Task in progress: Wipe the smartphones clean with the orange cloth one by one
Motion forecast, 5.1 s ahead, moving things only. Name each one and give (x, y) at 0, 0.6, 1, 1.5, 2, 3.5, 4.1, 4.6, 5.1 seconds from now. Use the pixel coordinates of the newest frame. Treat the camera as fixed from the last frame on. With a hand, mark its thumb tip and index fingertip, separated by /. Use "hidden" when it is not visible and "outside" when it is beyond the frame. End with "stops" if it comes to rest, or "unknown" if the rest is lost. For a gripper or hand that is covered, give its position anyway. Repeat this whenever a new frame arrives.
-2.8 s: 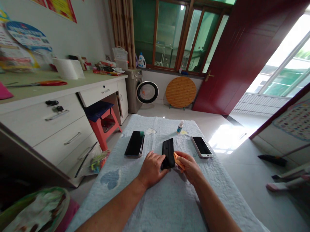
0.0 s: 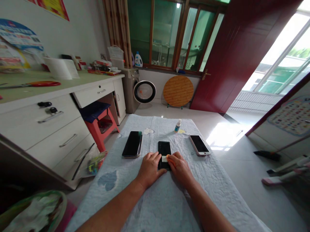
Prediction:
orange cloth: (168, 157) (167, 153) (166, 143) (158, 141) (169, 143) hidden hidden hidden (171, 160)
right hand: (170, 161)/(166, 161) (169, 155)/(167, 160) (169, 146)/(165, 147) (160, 142)/(158, 143) (171, 144)/(168, 143) (170, 143)/(167, 142) (163, 142)/(160, 142) (170, 144)/(168, 146) (172, 163)/(170, 167)

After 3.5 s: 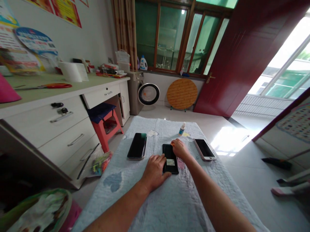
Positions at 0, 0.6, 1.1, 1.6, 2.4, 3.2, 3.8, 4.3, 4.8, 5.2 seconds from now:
orange cloth: hidden hidden hidden (176, 164) hidden hidden hidden (165, 151) (163, 150) (161, 150)
right hand: (174, 146)/(171, 145) (168, 145)/(164, 145) (175, 147)/(173, 149) (177, 167)/(175, 171) (175, 153)/(174, 157) (164, 144)/(163, 144) (173, 148)/(170, 149) (167, 155)/(165, 157) (166, 146)/(164, 148) (163, 152)/(161, 153)

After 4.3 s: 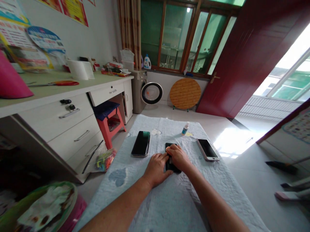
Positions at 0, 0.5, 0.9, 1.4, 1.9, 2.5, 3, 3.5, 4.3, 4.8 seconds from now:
right hand: (170, 154)/(168, 156) (169, 145)/(167, 147) (166, 150)/(164, 151) (166, 145)/(164, 148) (166, 153)/(164, 156) (165, 143)/(164, 145) (175, 143)/(175, 145) (178, 143)/(175, 144) (170, 154)/(165, 157) (167, 144)/(165, 147)

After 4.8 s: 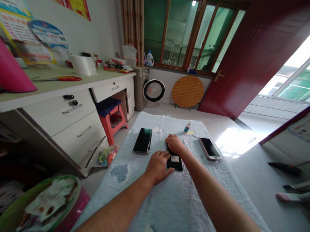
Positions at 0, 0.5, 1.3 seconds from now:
orange cloth: (167, 142) (168, 144) (169, 148)
right hand: (169, 142)/(167, 144) (179, 142)/(176, 142) (171, 150)/(168, 151)

